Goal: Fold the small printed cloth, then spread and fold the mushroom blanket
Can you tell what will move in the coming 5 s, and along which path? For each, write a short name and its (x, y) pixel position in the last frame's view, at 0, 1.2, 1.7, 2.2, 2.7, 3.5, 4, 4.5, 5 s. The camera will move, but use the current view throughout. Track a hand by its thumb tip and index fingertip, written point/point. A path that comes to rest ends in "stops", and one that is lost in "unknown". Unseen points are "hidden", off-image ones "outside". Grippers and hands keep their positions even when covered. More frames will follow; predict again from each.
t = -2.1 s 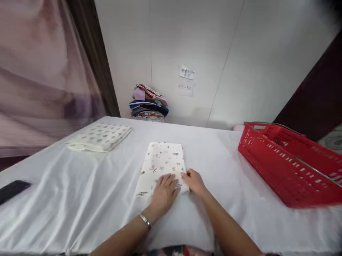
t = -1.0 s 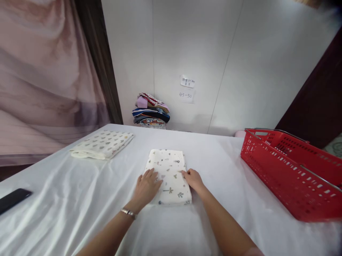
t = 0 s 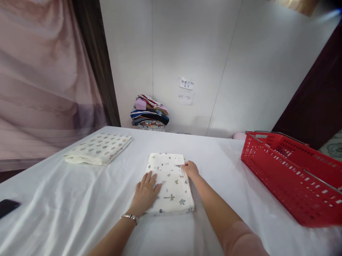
left hand: (159, 184)/(156, 176) (154, 180)/(153, 172) (154, 179)/(152, 172) (155, 179)/(153, 170) (155, 180)/(153, 171) (162, 165)/(159, 159) (164, 162)/(161, 156) (160, 188)/(160, 176) (147, 214)/(148, 196)

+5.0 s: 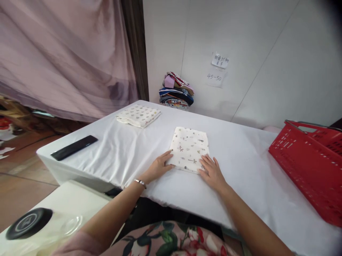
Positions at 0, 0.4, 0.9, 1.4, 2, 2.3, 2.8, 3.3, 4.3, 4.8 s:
small white printed cloth: (189, 148) (189, 147) (188, 147) (184, 152) (178, 157) (179, 158) (191, 148) stops
left hand: (173, 165)/(173, 154) (168, 162)/(172, 156) (189, 170)/(199, 163) (178, 168)/(187, 167) (154, 153)/(149, 148) (158, 151)/(153, 150) (175, 136)/(170, 130) (182, 161)/(184, 156) (188, 156)/(188, 158) (187, 155)/(189, 155)
right hand: (199, 169)/(198, 159) (200, 174)/(198, 162) (200, 173)/(198, 161) (190, 188)/(187, 173) (202, 148)/(203, 148) (203, 152)/(205, 151) (214, 151)/(215, 150) unknown

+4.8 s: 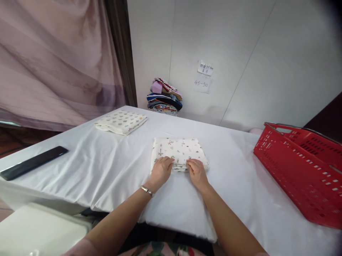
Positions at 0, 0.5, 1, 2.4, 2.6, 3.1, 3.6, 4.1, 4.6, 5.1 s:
right hand: (190, 166)/(186, 165) (190, 166)/(186, 166) (190, 165)/(186, 165) (187, 168)/(183, 167) (191, 169)/(186, 165) (213, 163)/(210, 162) (210, 161)/(209, 166) (206, 162)/(209, 165) (208, 163)/(209, 165) (207, 165)/(209, 168)

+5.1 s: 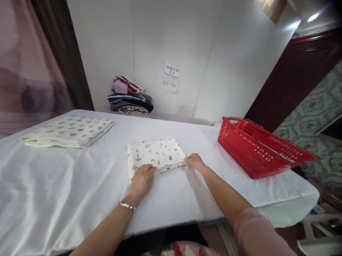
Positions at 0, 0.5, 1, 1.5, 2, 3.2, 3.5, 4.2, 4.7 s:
left hand: (151, 172)/(156, 169) (151, 172)/(156, 169) (150, 171)/(153, 170) (145, 172)/(148, 172) (127, 179)/(130, 176) (129, 183)/(132, 180) (150, 168)/(148, 161) (148, 171)/(145, 163) (150, 149)/(144, 143)
right hand: (185, 160)/(188, 162) (187, 160)/(188, 160) (186, 161)/(187, 162) (181, 161)/(176, 157) (175, 172)/(170, 163) (167, 173)/(161, 166) (166, 173)/(161, 166) (165, 147)/(168, 141) (166, 148)/(169, 142)

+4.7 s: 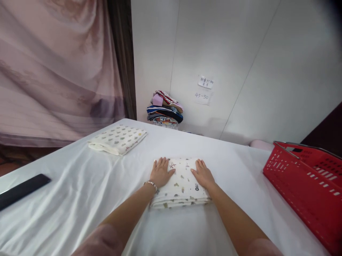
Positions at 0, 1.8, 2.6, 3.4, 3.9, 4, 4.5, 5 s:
small white printed cloth: (181, 181) (180, 182) (189, 190) (189, 189) (189, 186) (189, 186) (191, 185) (194, 197)
left hand: (175, 169)/(170, 160) (165, 160)/(163, 160) (176, 189)/(174, 175) (179, 194)/(177, 179) (179, 193)/(177, 178) (178, 193)/(177, 178) (178, 191)/(177, 177) (186, 211)/(182, 196)

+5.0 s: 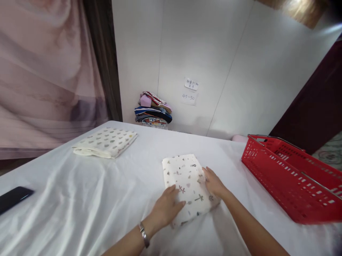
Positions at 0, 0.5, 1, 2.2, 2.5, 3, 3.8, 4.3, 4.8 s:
small white printed cloth: (188, 186) (186, 186) (184, 188) (187, 183) (179, 174) (181, 175) (178, 174) (179, 176) (162, 179)
left hand: (182, 198)/(178, 187) (179, 167)/(174, 158) (178, 167)/(173, 158) (172, 167)/(165, 163) (165, 160)/(157, 155) (166, 180)/(158, 175) (164, 184)/(158, 175) (163, 184)/(158, 176) (140, 172)/(139, 166)
right hand: (206, 181)/(201, 167) (194, 183)/(197, 172) (183, 163)/(187, 155) (209, 194)/(212, 181) (199, 187)/(202, 176) (176, 204)/(174, 185) (185, 194)/(186, 180) (198, 181)/(200, 171) (192, 191)/(192, 179)

